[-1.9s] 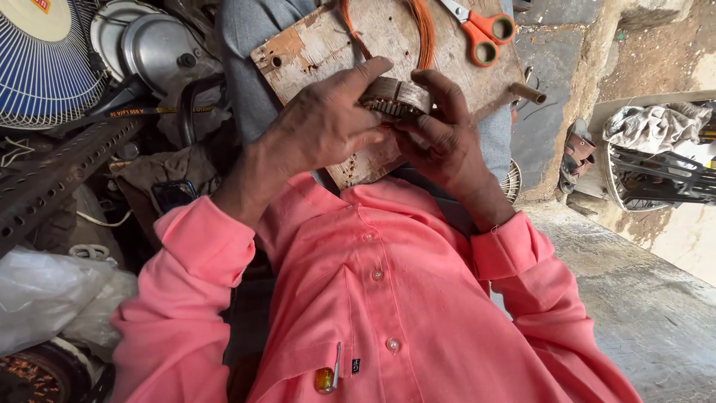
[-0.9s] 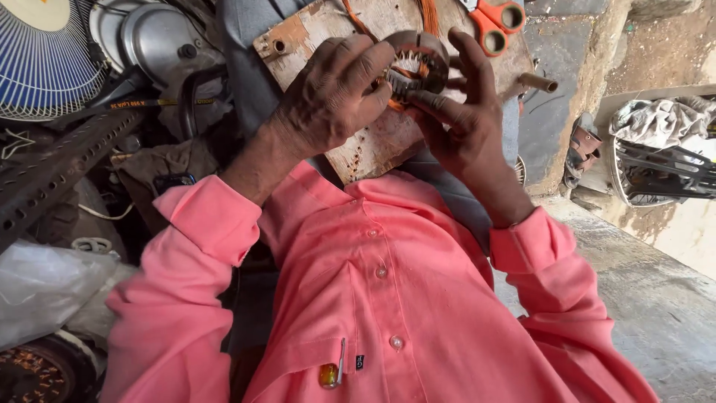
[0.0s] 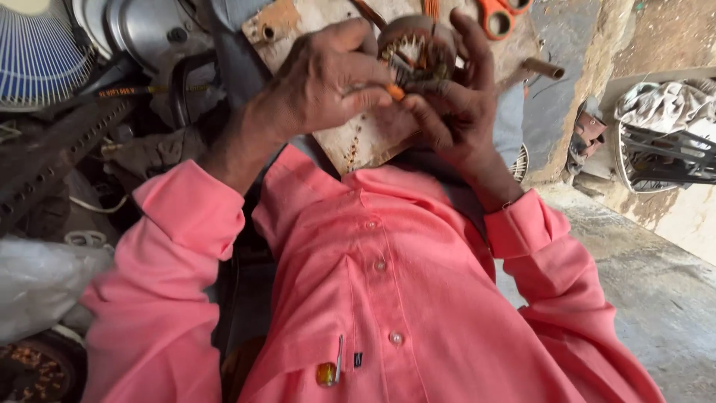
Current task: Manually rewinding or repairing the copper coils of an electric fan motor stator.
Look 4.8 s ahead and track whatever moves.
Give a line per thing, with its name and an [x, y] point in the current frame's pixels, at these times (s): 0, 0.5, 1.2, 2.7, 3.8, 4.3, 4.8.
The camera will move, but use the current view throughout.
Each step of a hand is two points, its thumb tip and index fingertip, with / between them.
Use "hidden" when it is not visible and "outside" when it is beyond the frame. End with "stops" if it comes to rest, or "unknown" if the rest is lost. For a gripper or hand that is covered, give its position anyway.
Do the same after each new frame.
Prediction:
metal motor stator ring: [416, 52] [423, 57] [409, 64] [426, 64] [409, 93] [405, 71] [376, 107]
copper wire coil: [428, 8] [428, 8] [427, 7] [441, 22] [374, 19] outside [452, 95]
left hand: [386, 113]/[384, 84] [392, 96]/[378, 82] [386, 87]/[373, 50] [400, 108]/[411, 98] [380, 120]/[368, 78] [384, 75]/[388, 19] [377, 82]/[409, 70]
right hand: [405, 105]/[410, 82] [400, 100]/[415, 83] [404, 105]/[408, 89] [430, 90]/[456, 50] [425, 104]/[446, 64] [449, 144]/[498, 85] [535, 93]/[477, 78]

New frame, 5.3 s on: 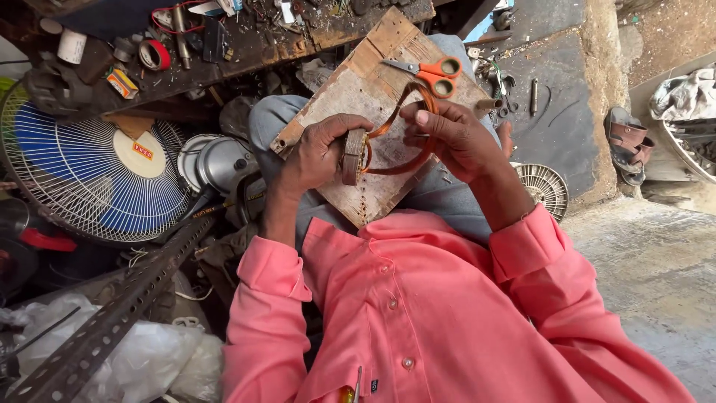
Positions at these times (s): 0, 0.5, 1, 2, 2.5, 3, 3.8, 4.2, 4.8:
metal motor stator ring: [355, 157] [353, 156] [350, 153] [344, 161] [338, 185] [333, 191] [368, 213] [360, 200] [366, 181]
copper wire coil: [405, 132] [407, 134] [401, 125] [402, 143] [408, 156] [397, 153] [402, 136] [399, 180] [400, 174]
left hand: [338, 140]/[366, 124] [340, 141]/[364, 123] [344, 139]/[363, 122] [335, 149]/[353, 134] [342, 171]/[347, 147] [354, 170]/[344, 152] [384, 198]/[377, 181] [354, 166]/[362, 164] [376, 162]/[379, 152]
right hand: [424, 117]/[408, 114] [422, 142]/[424, 147] [403, 157]/[389, 128] [443, 119]/[425, 133] [451, 118]/[434, 139] [438, 126]/[419, 127] [453, 115]/[416, 106] [434, 133]/[401, 132] [435, 137]/[412, 146]

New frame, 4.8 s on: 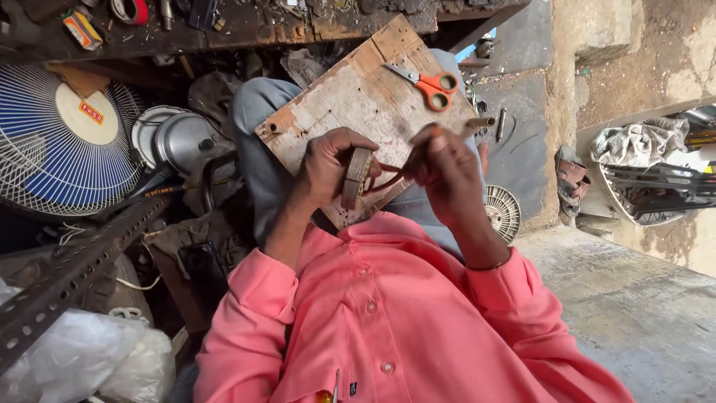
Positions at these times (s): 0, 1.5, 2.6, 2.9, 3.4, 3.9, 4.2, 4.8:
metal motor stator ring: [357, 178] [364, 153] [360, 168] [362, 167] [352, 153] [355, 147] [361, 147] [373, 154]
copper wire coil: [397, 175] [386, 184] [409, 125] [414, 118] [404, 140] [427, 140] [435, 141] [441, 139]
left hand: [370, 160]/[374, 150] [348, 149]/[350, 145] [336, 180]/[341, 174] [339, 182]/[335, 177] [356, 191]/[340, 169] [355, 182]/[341, 160] [361, 185]/[346, 156] [361, 141]/[368, 126]
right hand: [437, 143]/[411, 148] [388, 147]/[366, 121] [371, 186]/[362, 170] [373, 174]/[364, 162] [389, 176]/[384, 161] [384, 188]/[367, 172] [380, 185]/[367, 167] [384, 185]/[374, 171]

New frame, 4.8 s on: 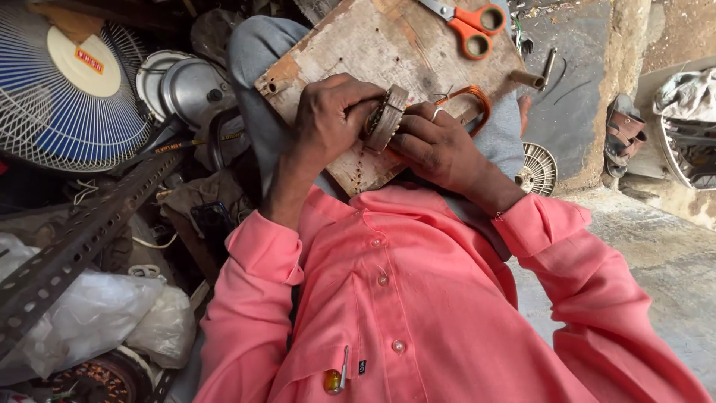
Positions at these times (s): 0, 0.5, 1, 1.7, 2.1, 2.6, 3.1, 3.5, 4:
metal motor stator ring: [385, 119] [382, 119] [380, 119] [381, 117] [387, 118] [385, 119] [391, 120] [389, 120] [365, 140]
copper wire coil: [465, 103] [455, 100] [457, 93] [413, 160] [416, 160] [409, 157] [414, 167] [408, 166] [414, 172]
left hand: [372, 103]/[380, 86] [359, 128]/[355, 93] [376, 156]/[359, 128] [367, 149]/[358, 113] [382, 148]/[374, 147] [383, 141]/[376, 124] [389, 140]/[382, 133] [385, 143]/[379, 142] [374, 164]/[349, 111]
right hand: [397, 155]/[385, 139] [396, 153]/[383, 137] [395, 154]/[385, 134] [415, 139]/[395, 119] [410, 140]/[396, 125] [395, 153]/[401, 129] [406, 131]/[401, 81] [400, 136]/[390, 98] [380, 157]/[369, 88]

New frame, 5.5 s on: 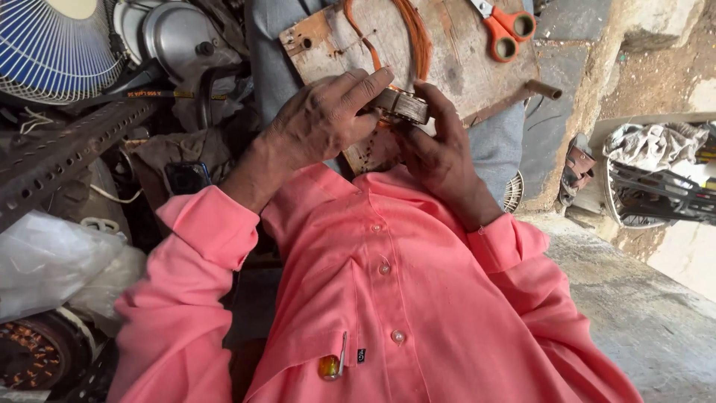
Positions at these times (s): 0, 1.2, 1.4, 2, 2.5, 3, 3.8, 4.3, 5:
metal motor stator ring: [399, 107] [391, 92] [393, 89] [393, 90] [392, 92] [388, 109] [349, 89] [340, 90] [337, 96]
copper wire coil: [394, 34] [394, 36] [405, 38] [402, 24] [399, 25] [391, 36] [390, 30] [382, 13] [378, 29]
left hand: [363, 124]/[352, 118] [371, 108]/[359, 68] [380, 112]/[380, 26] [375, 101]/[404, 31] [373, 100]/[369, 41] [371, 110]/[366, 68] [334, 81]/[331, 44] [325, 83]/[320, 44] [320, 91]/[316, 50]
right hand: [396, 133]/[395, 118] [396, 135]/[392, 117] [398, 127]/[392, 113] [400, 129]/[391, 109] [401, 134]/[392, 114] [392, 139]/[395, 125] [453, 101]/[468, 69] [409, 31]/[376, 41] outside

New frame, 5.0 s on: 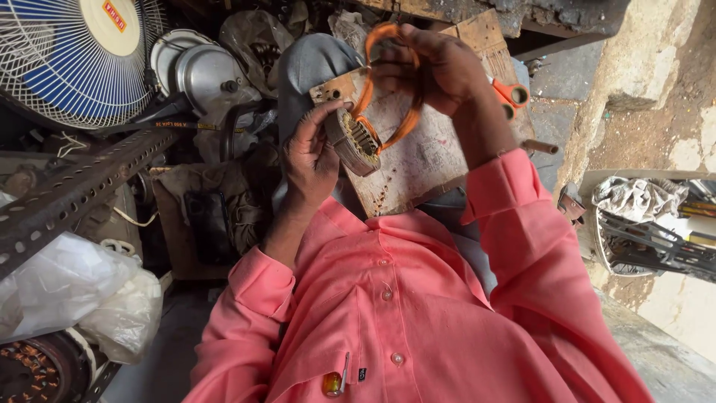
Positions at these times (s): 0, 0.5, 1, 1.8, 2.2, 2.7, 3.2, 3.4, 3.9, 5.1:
metal motor stator ring: [352, 141] [353, 146] [351, 150] [349, 177] [369, 188] [398, 238] [398, 188] [403, 196] [398, 192] hidden
copper wire coil: [392, 85] [392, 89] [395, 94] [441, 175] [452, 196] [485, 224] [477, 193] [470, 198] [442, 192] [452, 213]
left hand: [337, 136]/[337, 101] [335, 142]/[338, 109] [341, 143]/[339, 112] [357, 163]/[356, 130] [379, 176]/[380, 145] [415, 248]/[418, 201] [404, 185]/[404, 155] [406, 190]/[408, 161] [383, 166]/[392, 151] [434, 163]/[435, 154]
right hand: [411, 25]/[395, 39] [381, 60]/[401, 43] [381, 71]/[388, 68] [505, 169]/[476, 169] [528, 183]/[514, 205] [568, 205]/[542, 224] [538, 173]/[498, 177] [527, 174]/[478, 174] [487, 163]/[452, 166] [451, 171]/[452, 149]

